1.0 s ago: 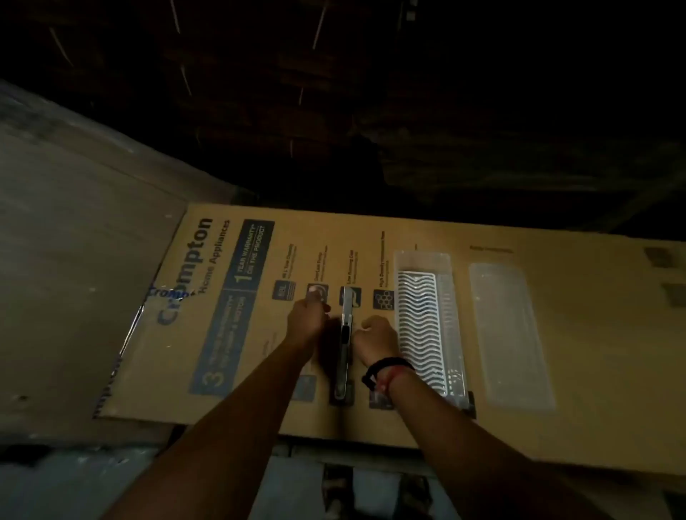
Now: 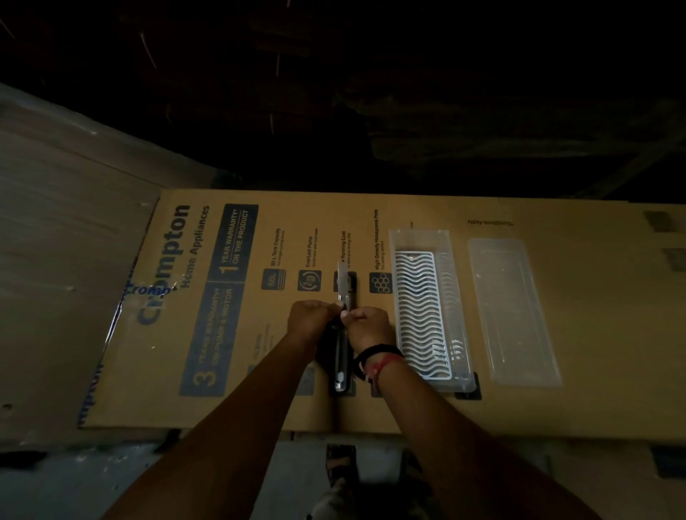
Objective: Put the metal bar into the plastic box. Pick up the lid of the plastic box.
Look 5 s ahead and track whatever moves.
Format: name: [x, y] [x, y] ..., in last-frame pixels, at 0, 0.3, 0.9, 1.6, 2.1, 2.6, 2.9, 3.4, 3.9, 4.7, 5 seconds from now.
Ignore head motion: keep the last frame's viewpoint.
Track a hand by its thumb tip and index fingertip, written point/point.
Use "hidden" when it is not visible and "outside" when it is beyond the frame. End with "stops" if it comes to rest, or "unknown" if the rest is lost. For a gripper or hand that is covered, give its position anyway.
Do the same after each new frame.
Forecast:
slim metal bar with black middle: [343, 327] [357, 310] [414, 301] [449, 302] [457, 300] [451, 306] [451, 308] [439, 310] [429, 302] [430, 305] [430, 308]
left hand: [343, 306]/[343, 316] [359, 284]/[358, 290] [412, 254]/[406, 281] [452, 260]/[456, 271] [460, 275]/[467, 277] [455, 290]/[462, 286] [457, 296]/[458, 288] [444, 293]/[440, 274] [423, 294]/[431, 284] [420, 288]/[430, 283] [432, 280]/[428, 265]
right hand: [343, 311]/[341, 319] [359, 294]/[358, 303] [413, 299]/[411, 296] [452, 328]/[451, 303] [461, 340]/[460, 295] [455, 338]/[457, 305] [448, 331]/[453, 317] [443, 318]/[437, 315] [428, 299]/[421, 303] [496, 309]/[510, 293] [481, 329]/[510, 303]

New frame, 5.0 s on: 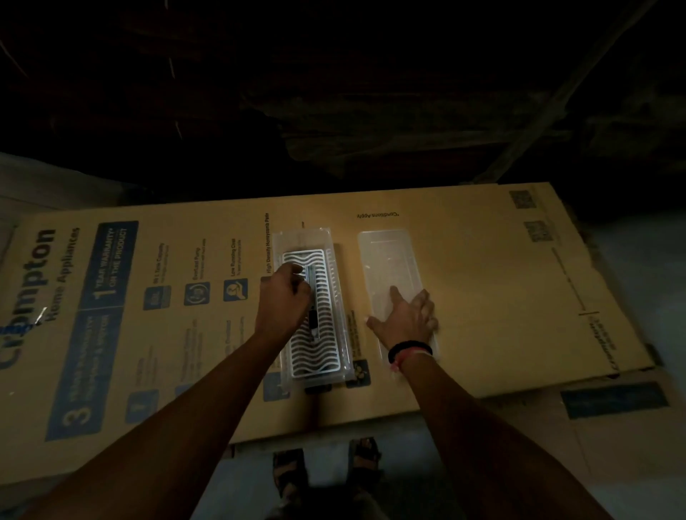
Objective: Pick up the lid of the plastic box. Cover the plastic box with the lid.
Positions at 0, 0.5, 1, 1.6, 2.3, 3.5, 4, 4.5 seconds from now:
translucent plastic lid: [396, 293] [390, 280] [322, 298] [311, 300] [309, 304] [311, 305] stops
left hand: [302, 279]/[301, 265] [295, 276]/[291, 263] [273, 272]/[276, 298] [282, 295]/[277, 308] [281, 303]/[277, 303] [277, 315]/[286, 339] [261, 232]/[268, 252] [275, 229]/[275, 245]
right hand: [367, 319]/[394, 290] [359, 296]/[389, 267] [285, 317]/[321, 280] [284, 319]/[312, 283] [325, 324]/[327, 305] [338, 325]/[346, 345] [340, 241]/[343, 260] [330, 235]/[336, 246]

